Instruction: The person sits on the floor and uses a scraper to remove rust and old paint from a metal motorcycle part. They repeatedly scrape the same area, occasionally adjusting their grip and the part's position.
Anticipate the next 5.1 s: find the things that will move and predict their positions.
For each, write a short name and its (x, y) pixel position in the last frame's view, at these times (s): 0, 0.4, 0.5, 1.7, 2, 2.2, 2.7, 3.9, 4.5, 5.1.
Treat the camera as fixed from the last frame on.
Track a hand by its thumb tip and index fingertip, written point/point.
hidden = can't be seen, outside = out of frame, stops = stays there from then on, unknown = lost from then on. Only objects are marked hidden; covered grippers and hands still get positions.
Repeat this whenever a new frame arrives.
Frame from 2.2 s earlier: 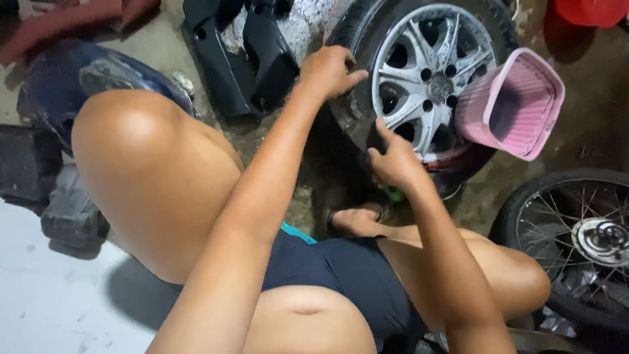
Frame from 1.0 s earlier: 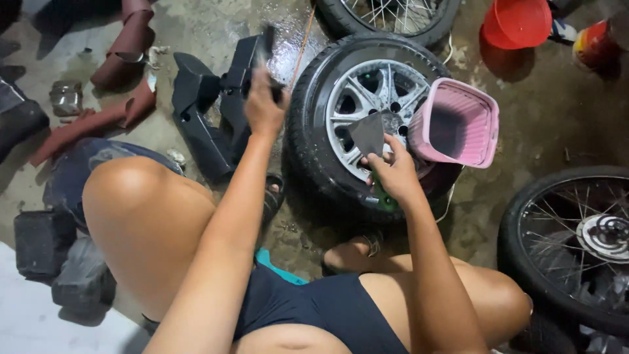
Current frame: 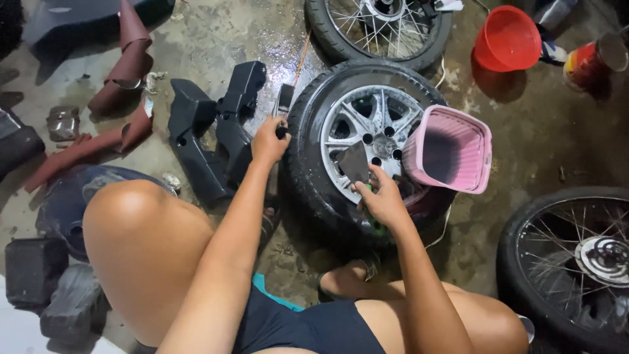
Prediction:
green-handled metal scraper: (360, 177) (341, 177) (340, 176) (386, 170) (421, 170) (458, 172) (470, 163) (308, 98) (299, 104) (304, 110)
curved rusty metal bracket: (282, 106) (269, 102) (270, 106) (329, 140) (357, 139) (381, 122) (397, 85) (285, 37) (292, 42) (298, 44)
left hand: (288, 136)/(286, 127) (262, 121)/(258, 112) (259, 121)/(256, 115) (308, 130)/(314, 127) (325, 135)/(338, 128) (339, 121)/(357, 116) (373, 86)/(381, 89) (242, 20)/(253, 39) (250, 19)/(249, 48) (253, 29)/(255, 53)
right hand: (359, 182)/(362, 165) (340, 184)/(341, 167) (337, 183)/(339, 168) (378, 171)/(382, 163) (415, 178)/(417, 168) (455, 180)/(456, 167) (465, 172)/(465, 152) (319, 110)/(301, 99) (309, 118)/(296, 110) (310, 126)/(302, 121)

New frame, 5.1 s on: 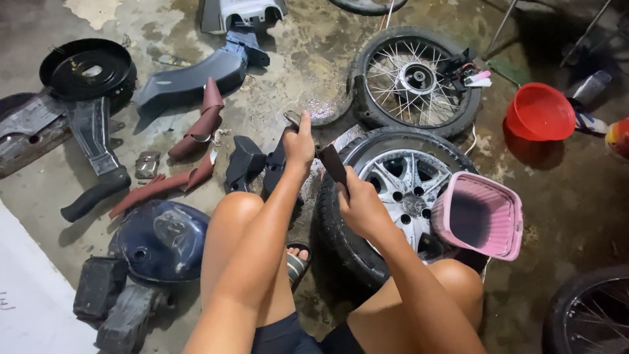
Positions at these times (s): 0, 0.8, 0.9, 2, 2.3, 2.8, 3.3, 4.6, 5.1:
green-handled metal scraper: (339, 174) (334, 174) (331, 174) (330, 173) (329, 174) (335, 191) (333, 195) (332, 198) (327, 191)
curved rusty metal bracket: (339, 122) (332, 123) (332, 124) (323, 123) (325, 128) (324, 133) (324, 136) stops
left hand: (306, 112)/(305, 126) (298, 115)/(300, 129) (297, 116)/(298, 130) (289, 119)/(300, 136) (291, 120)/(298, 131) (296, 121)/(298, 130) (292, 126)/(300, 136) (290, 132)/(302, 144) (292, 130)/(298, 138)
right hand: (344, 187)/(337, 183) (336, 184)/(334, 182) (332, 185)/(331, 179) (330, 184)/(330, 180) (334, 186)/(334, 184) (334, 197)/(327, 178) (324, 199)/(320, 187) (332, 196)/(328, 187) (323, 196)/(319, 185)

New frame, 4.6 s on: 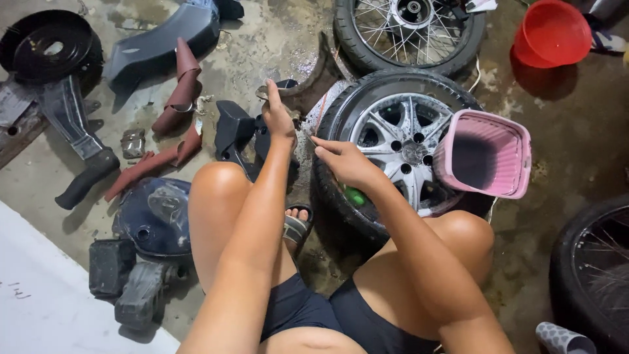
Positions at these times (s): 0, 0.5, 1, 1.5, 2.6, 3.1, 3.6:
green-handled metal scraper: (322, 152) (315, 145) (317, 144) (310, 144) (314, 137) stops
curved rusty metal bracket: (311, 91) (311, 91) (311, 88) (304, 89) (291, 91) (309, 94) (303, 89)
left hand: (270, 86)/(287, 99) (272, 83)/(282, 92) (279, 84)/(292, 95) (269, 90)/(284, 98) (257, 86)/(266, 102) (267, 87)/(282, 100) (267, 91)/(286, 101)
right hand: (322, 150)/(317, 142) (311, 151)/(306, 139) (311, 146)/(310, 134) (305, 141)/(304, 131) (309, 145)/(305, 133) (309, 145)/(306, 137) (309, 139)/(307, 129)

